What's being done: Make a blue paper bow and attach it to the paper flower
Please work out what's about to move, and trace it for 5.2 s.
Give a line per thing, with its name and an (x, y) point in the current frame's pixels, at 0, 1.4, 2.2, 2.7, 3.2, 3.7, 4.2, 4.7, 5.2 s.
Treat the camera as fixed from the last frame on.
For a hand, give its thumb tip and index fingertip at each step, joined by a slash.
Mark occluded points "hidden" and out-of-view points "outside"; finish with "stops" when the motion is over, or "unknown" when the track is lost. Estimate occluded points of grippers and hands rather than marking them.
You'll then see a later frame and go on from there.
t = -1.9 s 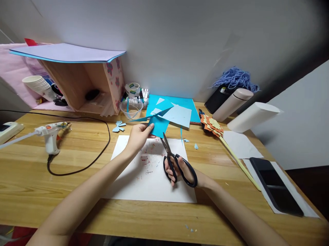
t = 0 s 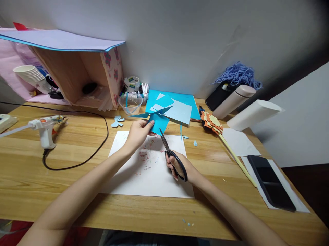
folded blue paper bow piece: (158, 121) (163, 125) (163, 128) (164, 128) (165, 129) (165, 130) stops
left hand: (157, 121)/(152, 130) (159, 126)/(157, 133) (160, 126)/(153, 137) (160, 127)/(155, 136) (162, 128)/(156, 137) (165, 130)/(158, 139) (165, 131)/(159, 139) (164, 132)/(159, 140) (162, 130)/(159, 137)

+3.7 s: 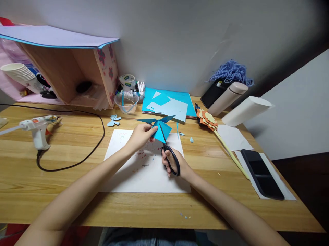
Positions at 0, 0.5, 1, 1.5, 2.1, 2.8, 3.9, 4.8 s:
folded blue paper bow piece: (161, 128) (162, 128) (163, 129) (160, 130) (162, 127) (167, 133) stops
black scissors: (168, 151) (169, 151) (169, 151) (169, 153) (192, 130) (195, 130) stops
left hand: (161, 127)/(154, 136) (161, 128)/(156, 137) (160, 129)/(155, 137) (159, 128)/(156, 135) (158, 130)/(156, 136) (163, 136)/(163, 141) (169, 139)/(169, 141) (167, 138)/(165, 140)
right hand: (165, 150)/(162, 156) (166, 150)/(162, 155) (166, 149)/(162, 155) (166, 151)/(162, 158) (191, 132)/(195, 133) (175, 134)/(175, 135) (177, 148)/(168, 147) (177, 148)/(169, 147)

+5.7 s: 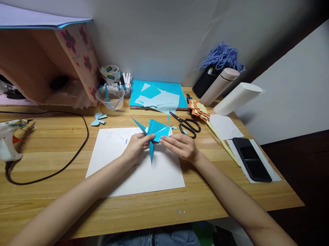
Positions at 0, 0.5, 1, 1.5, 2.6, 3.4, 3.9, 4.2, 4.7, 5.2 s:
right hand: (167, 145)/(159, 144) (167, 146)/(160, 145) (172, 126)/(171, 130) (170, 129)/(172, 131) (171, 129)/(172, 132) (168, 141)/(163, 134) (162, 140)/(162, 140) (162, 137)/(163, 139) (162, 137)/(165, 139) (161, 137)/(169, 136)

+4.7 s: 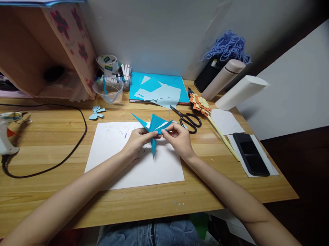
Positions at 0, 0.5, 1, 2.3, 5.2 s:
folded blue paper bow piece: (156, 126) (155, 127) (157, 127) (155, 127) (160, 121)
left hand: (159, 132)/(158, 134) (157, 131)/(157, 133) (159, 132)/(158, 134) (155, 132)/(155, 135) (174, 181)/(185, 183)
right hand: (162, 131)/(165, 133) (161, 131)/(169, 130) (163, 130)/(173, 127) (164, 131)/(166, 119) (164, 127)/(170, 121)

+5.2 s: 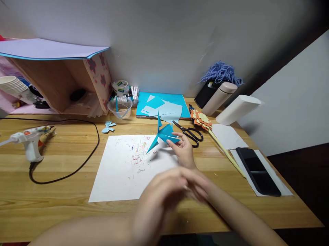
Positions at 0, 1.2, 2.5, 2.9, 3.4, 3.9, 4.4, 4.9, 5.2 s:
folded blue paper bow piece: (164, 135) (158, 139) (158, 141) (159, 142) (162, 139) (166, 145) stops
left hand: (177, 191)/(188, 195) (157, 140)/(159, 141) (160, 142)/(157, 142) (160, 143)/(158, 143) (164, 146)/(162, 147) (171, 152)/(167, 153) stops
right hand: (168, 141)/(173, 135) (165, 150)/(160, 144) (165, 155)/(158, 148) (162, 150)/(163, 148) (166, 146)/(165, 147) (167, 146)/(167, 151) (167, 146)/(169, 151) (168, 145)/(174, 155) (166, 148)/(167, 152)

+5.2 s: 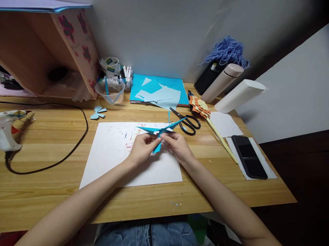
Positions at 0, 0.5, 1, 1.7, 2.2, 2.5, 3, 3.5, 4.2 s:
folded blue paper bow piece: (161, 133) (164, 130) (165, 129) (166, 130) (166, 129) (160, 123) (163, 126) (156, 132) (154, 134)
left hand: (166, 138)/(164, 141) (167, 145)/(164, 145) (166, 144)/(164, 144) (164, 140)/(164, 146) (167, 141)/(164, 147) (158, 132)/(157, 138) (162, 135)/(161, 141) (156, 131)/(156, 134) (156, 132)/(155, 140)
right hand: (161, 136)/(162, 140) (164, 132)/(164, 134) (162, 135)/(167, 140) (161, 137)/(165, 142) (164, 133)/(167, 141) (167, 129)/(171, 131) (168, 128)/(167, 126) (163, 133)/(162, 134) (162, 134)/(161, 133)

